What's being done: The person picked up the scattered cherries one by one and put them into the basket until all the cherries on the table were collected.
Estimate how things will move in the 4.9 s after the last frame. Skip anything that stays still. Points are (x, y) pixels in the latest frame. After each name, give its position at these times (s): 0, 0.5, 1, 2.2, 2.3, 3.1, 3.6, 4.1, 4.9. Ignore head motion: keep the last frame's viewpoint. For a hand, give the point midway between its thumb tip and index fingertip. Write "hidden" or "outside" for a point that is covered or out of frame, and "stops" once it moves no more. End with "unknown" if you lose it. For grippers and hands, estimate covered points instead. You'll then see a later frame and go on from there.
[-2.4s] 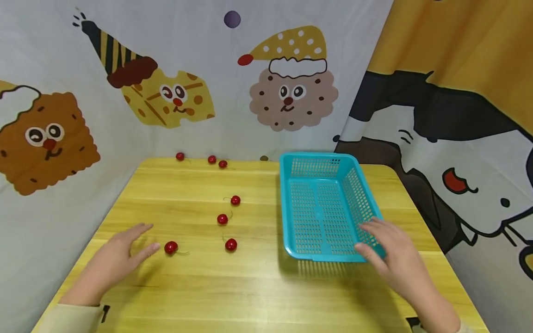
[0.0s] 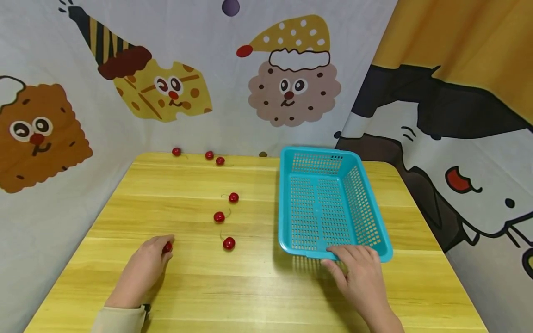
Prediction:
turquoise plastic basket: (328, 202) (324, 196) (316, 188) (315, 187) (314, 187) (315, 187) (314, 187) (313, 187) (311, 189)
red cherry: (167, 247) (165, 245) (175, 244) (207, 248) (209, 248) (218, 244) (225, 239) (228, 239) (241, 236)
left hand: (173, 247) (171, 245) (180, 243) (215, 250) (216, 250) (225, 246) (233, 241) (235, 242) (248, 239)
right hand: (326, 257) (322, 248) (314, 236) (314, 233) (314, 233) (315, 235) (314, 235) (343, 200) (354, 193)

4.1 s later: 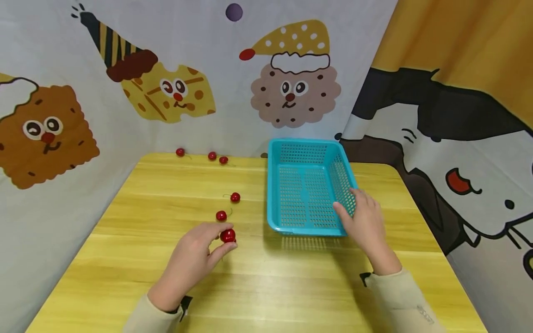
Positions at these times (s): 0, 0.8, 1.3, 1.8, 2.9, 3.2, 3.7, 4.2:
red cherry: (228, 236) (241, 233) (241, 231) (253, 225) (296, 214) (295, 215) (293, 219) hidden
left hand: (236, 239) (248, 236) (249, 234) (261, 228) (304, 219) (302, 221) (296, 228) (299, 223)
right hand: (342, 200) (354, 194) (329, 225) (326, 247) stops

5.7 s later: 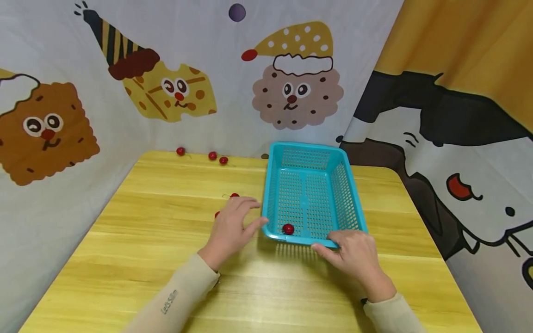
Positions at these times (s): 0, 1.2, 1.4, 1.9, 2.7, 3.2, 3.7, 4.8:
red cherry: hidden (229, 243) (229, 244) (229, 239) (241, 234) (247, 231) (252, 230) (261, 231)
left hand: (264, 213) (234, 246) (234, 247) (235, 241) (247, 237) (252, 234) (259, 233) (268, 234)

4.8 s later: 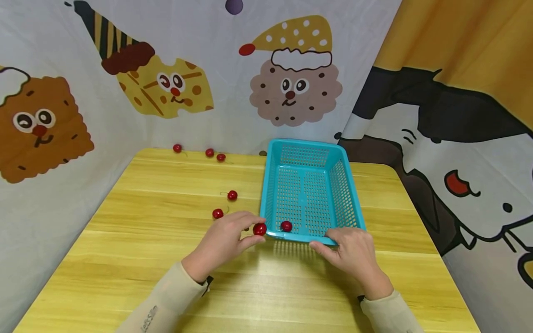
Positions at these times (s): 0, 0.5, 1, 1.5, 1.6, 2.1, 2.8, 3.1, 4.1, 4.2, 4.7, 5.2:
red cherry: (260, 228) (267, 228) (271, 228) (274, 227) (275, 228) (293, 219) (310, 220) (309, 220) hidden hidden (308, 228) (308, 228)
left hand: (266, 232) (274, 230) (277, 231) (281, 230) (283, 230) (301, 224) (316, 225) (315, 226) (316, 221) (315, 221) (298, 247) (221, 223)
right hand: (327, 250) (327, 249) (327, 249) (326, 249) (327, 249) (327, 250) (327, 249) (328, 250) (317, 240) stops

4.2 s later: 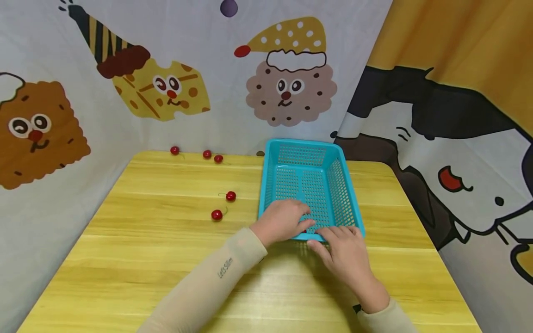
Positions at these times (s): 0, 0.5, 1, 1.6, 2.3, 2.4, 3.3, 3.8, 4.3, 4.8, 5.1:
red cherry: (217, 215) (217, 215) (217, 215) (218, 216) (219, 217) (220, 220) (223, 223) (231, 221) (235, 221) (244, 228) (247, 232)
left hand: (313, 220) (297, 245) (220, 223) (224, 221) (223, 219) (225, 220) (229, 225) (237, 222) (242, 223) (249, 230) (253, 233)

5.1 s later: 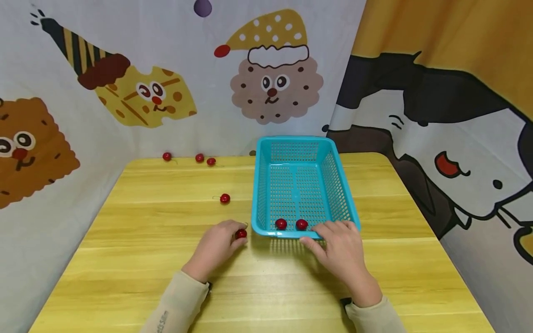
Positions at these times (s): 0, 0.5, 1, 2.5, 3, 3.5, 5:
red cherry: (241, 234) (245, 234) (228, 213) (281, 219) stops
red cherry: (225, 199) (225, 199) (225, 199) (225, 199) (225, 199) hidden (255, 187)
left hand: (247, 235) (253, 236) (237, 213) (288, 224) (288, 215) (240, 188) (260, 187)

